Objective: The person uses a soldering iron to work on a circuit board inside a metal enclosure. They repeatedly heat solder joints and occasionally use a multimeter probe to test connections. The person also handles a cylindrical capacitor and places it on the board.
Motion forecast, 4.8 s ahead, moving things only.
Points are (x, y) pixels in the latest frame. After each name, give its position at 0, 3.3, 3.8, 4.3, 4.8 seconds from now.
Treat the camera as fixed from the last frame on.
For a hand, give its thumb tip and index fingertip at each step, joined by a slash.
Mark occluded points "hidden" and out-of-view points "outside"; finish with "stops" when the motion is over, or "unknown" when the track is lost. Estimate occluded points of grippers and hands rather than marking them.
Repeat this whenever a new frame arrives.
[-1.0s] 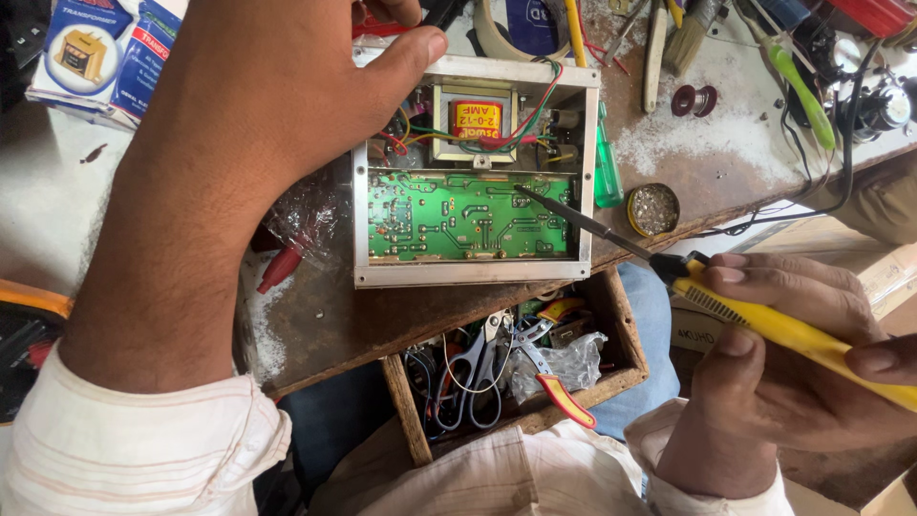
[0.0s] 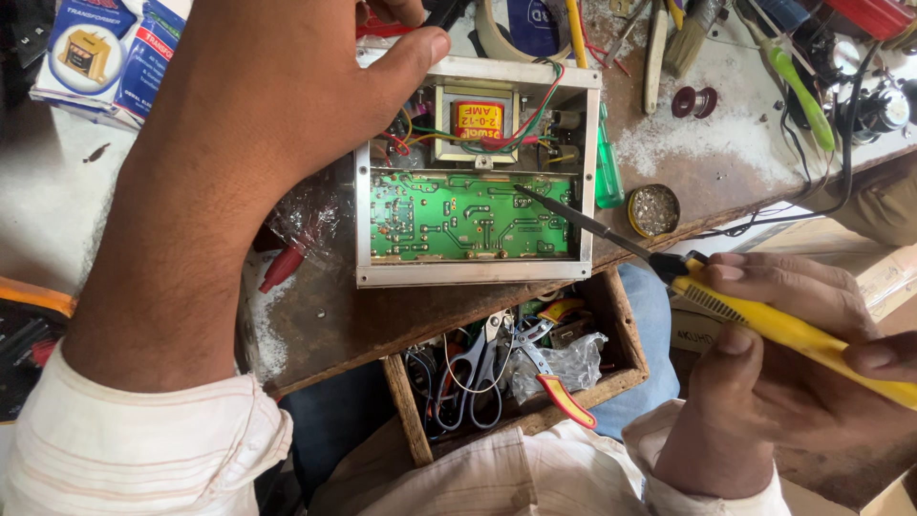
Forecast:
yellow soldering iron: (731, 302) (754, 350) (758, 267) (821, 269) (813, 274)
metal enclosure with circuit board: (477, 172) (476, 172) (456, 172) (468, 174) (478, 174)
left hand: (427, 47)/(404, 11) (417, 50)/outside (385, 51)/(374, 35) (389, 48)/(386, 25) (407, 52)/(393, 12)
right hand: (743, 306)/(759, 293) (774, 354)/(849, 350) (786, 287)/(783, 282) (847, 294)/(879, 290) (830, 282)/(903, 313)

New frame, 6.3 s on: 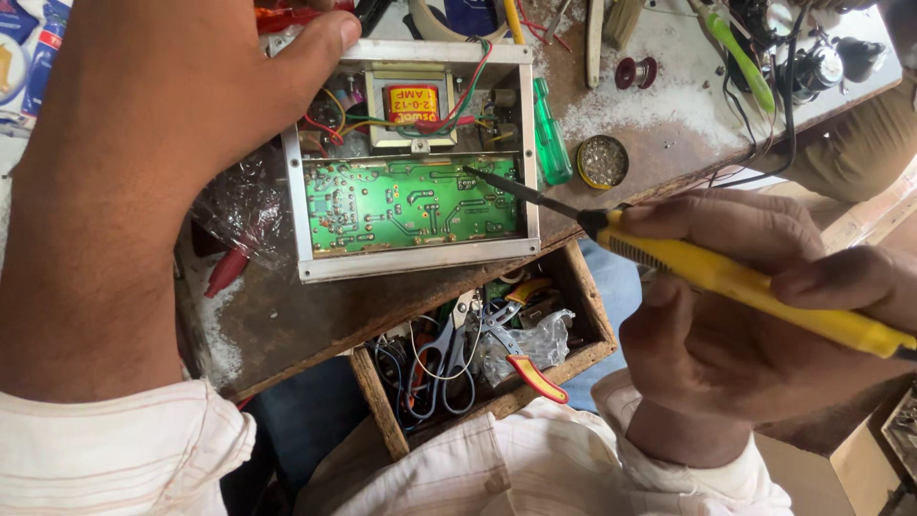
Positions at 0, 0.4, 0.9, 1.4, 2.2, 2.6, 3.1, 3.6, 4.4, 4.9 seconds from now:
yellow soldering iron: (673, 255) (821, 193) (773, 227) (815, 260) outside (791, 239) (598, 168) (711, 291) (747, 235) (705, 241)
metal enclosure with circuit board: (411, 158) (414, 160) (412, 155) (412, 155) (412, 155) (412, 155) (415, 156) (503, 308) (445, 251) (445, 251)
black cylinder with blue and pink label: hidden hidden hidden hidden hidden hidden hidden (336, 85) (345, 92) (357, 18)
left hand: (337, 33)/outside (332, 36)/outside (300, 28)/outside outside/(1, 44) (217, 337)/(190, 313) (285, 204)/(248, 177) (323, 177)/(289, 172) (402, 338)/(354, 298) (376, 109)/(363, 65) (330, 11)/(334, 2)
right hand: (672, 262)/(775, 270) (859, 227)/(870, 208) (793, 249)/(789, 243) (825, 286)/(812, 270) (896, 392)/outside (746, 276)/(758, 271) (495, 277)/(573, 231) (621, 365)/(672, 339) (736, 272)/(760, 232) (711, 250)/(723, 242)

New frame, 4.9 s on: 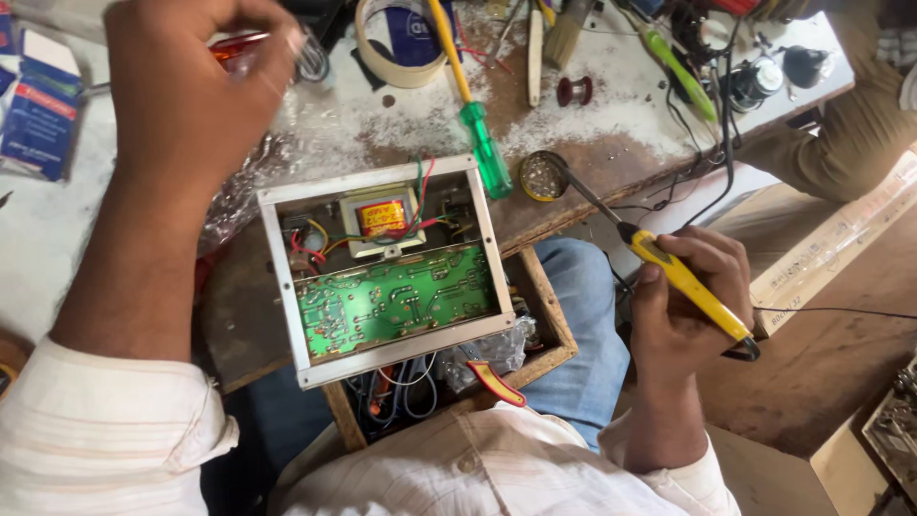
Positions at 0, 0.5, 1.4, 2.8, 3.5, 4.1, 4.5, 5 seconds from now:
yellow soldering iron: (648, 248) (667, 251) (720, 325) (623, 337) (615, 302) (619, 328) stops
black cylinder with blue and pink label: (308, 54) (343, 138) (411, 299) (404, 302) (396, 300) (423, 310) stops
right hand: (654, 256)/(665, 249) (671, 267)/(694, 257) (749, 348)/(827, 346) (630, 330)/(722, 336) (621, 303)/(703, 299) (621, 325)/(706, 337) (627, 326)/(707, 335) (618, 333)/(709, 337)

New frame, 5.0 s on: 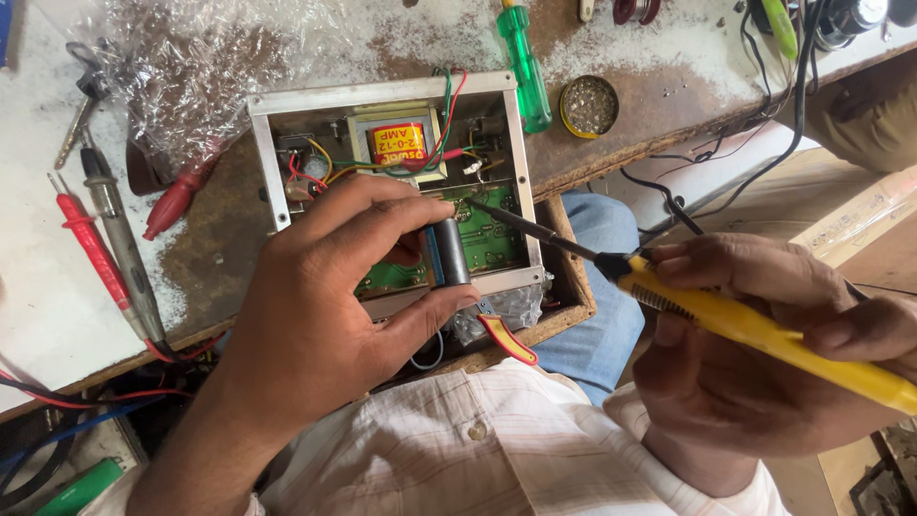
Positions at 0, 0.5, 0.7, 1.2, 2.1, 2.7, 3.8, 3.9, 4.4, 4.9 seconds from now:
yellow soldering iron: (671, 294) (659, 299) (662, 297) (652, 279) (629, 300) (643, 310) (640, 232) (637, 197) (650, 225) (648, 275)
metal enclosure with circuit board: (397, 192) (397, 192) (397, 192) (380, 167) stops
black cylinder with blue and pink label: (447, 252) (444, 251) (444, 251) (393, 197) (392, 228) (394, 220) (397, 225) (398, 225) (407, 240) (410, 236)
left hand: (471, 299)/(446, 209) (469, 295)/(444, 211) (465, 296)/(440, 215) (436, 236)/(406, 152) (412, 276)/(391, 194) (421, 269)/(397, 187) (418, 272)/(395, 193) (417, 271)/(396, 191) (427, 286)/(403, 206) (432, 287)/(410, 205)
right hand: (668, 296)/(790, 310) (658, 294)/(777, 330) (657, 296)/(781, 330) (638, 291)/(768, 312) (610, 306)/(706, 292) (629, 319)/(764, 339) (641, 230)/(763, 214) (646, 201)/(767, 161) (655, 235)/(745, 191) (648, 280)/(756, 248)

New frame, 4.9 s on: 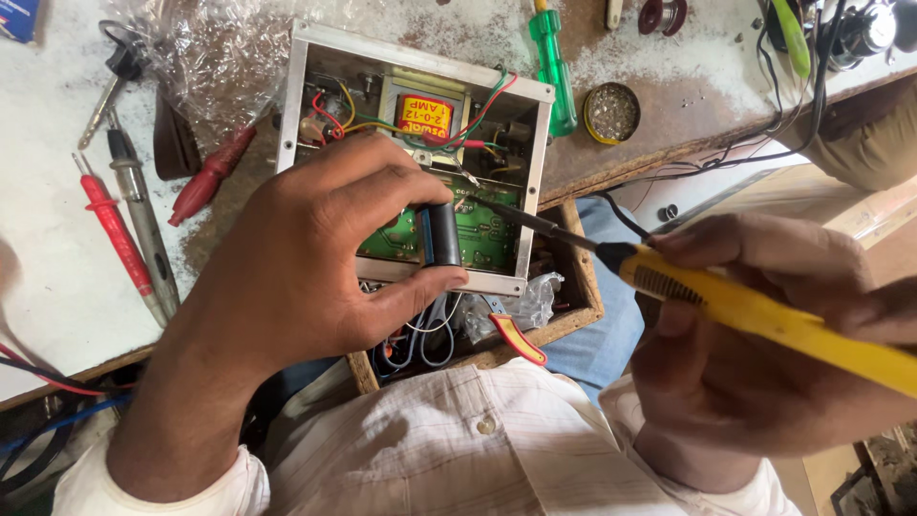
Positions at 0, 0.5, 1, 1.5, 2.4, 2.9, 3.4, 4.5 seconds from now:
yellow soldering iron: (673, 281) (684, 265) (701, 207) (696, 201) (687, 257) (670, 286) (674, 296) (674, 298)
black cylinder with blue and pink label: (438, 234) (436, 233) (431, 220) (432, 219) (417, 160) (418, 165) (419, 169) (428, 188)
left hand: (458, 284)/(441, 202) (456, 282)/(439, 200) (454, 271)/(433, 187) (458, 272)/(434, 185) (444, 205)/(406, 122) (447, 204)/(411, 126) (446, 212)/(414, 130) (453, 239)/(426, 152)
right hand: (673, 286)/(782, 260) (695, 259)/(793, 243) (720, 202)/(862, 179) (724, 182)/(860, 126) (706, 256)/(805, 220) (655, 285)/(789, 307) (660, 291)/(760, 288) (663, 298)/(790, 320)

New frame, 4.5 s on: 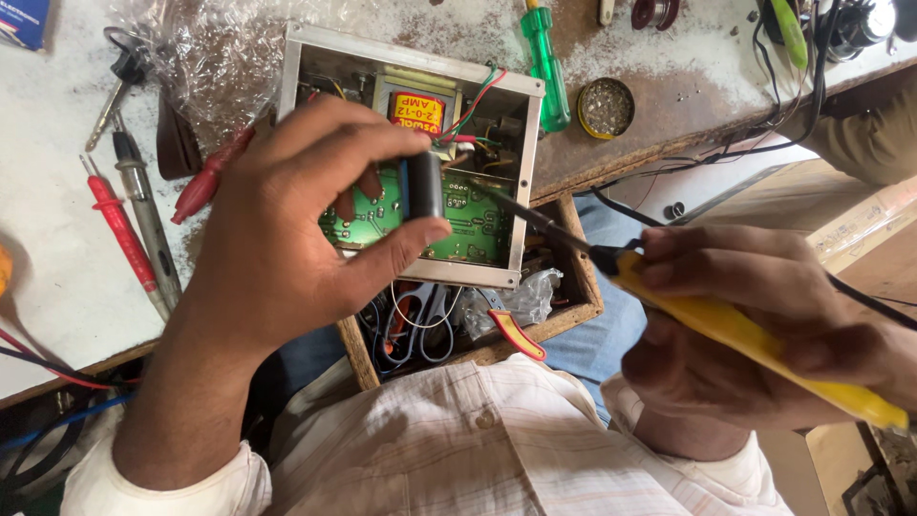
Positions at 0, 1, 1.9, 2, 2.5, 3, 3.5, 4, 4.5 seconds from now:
yellow soldering iron: (665, 290) (661, 279) (661, 271) (667, 272) (659, 271) (661, 270) (664, 275) (683, 284) outside
black cylinder with blue and pink label: (421, 185) (434, 214) (434, 218) (435, 220) (433, 216) (432, 214) (432, 214) (433, 214) (167, 71)
left hand: (447, 234)/(419, 150) (459, 263)/(433, 183) (460, 269)/(435, 183) (460, 269)/(435, 184) (460, 268)/(434, 182) (457, 264)/(433, 179) (457, 266)/(431, 181) (453, 264)/(427, 179) (208, 117)/(153, 45)
right hand: (654, 290)/(779, 309) (656, 274)/(773, 307) (657, 266)/(777, 295) (662, 265)/(788, 293) (651, 265)/(768, 293) (653, 268)/(769, 293) (650, 269)/(770, 303) (689, 285)/(811, 309) outside

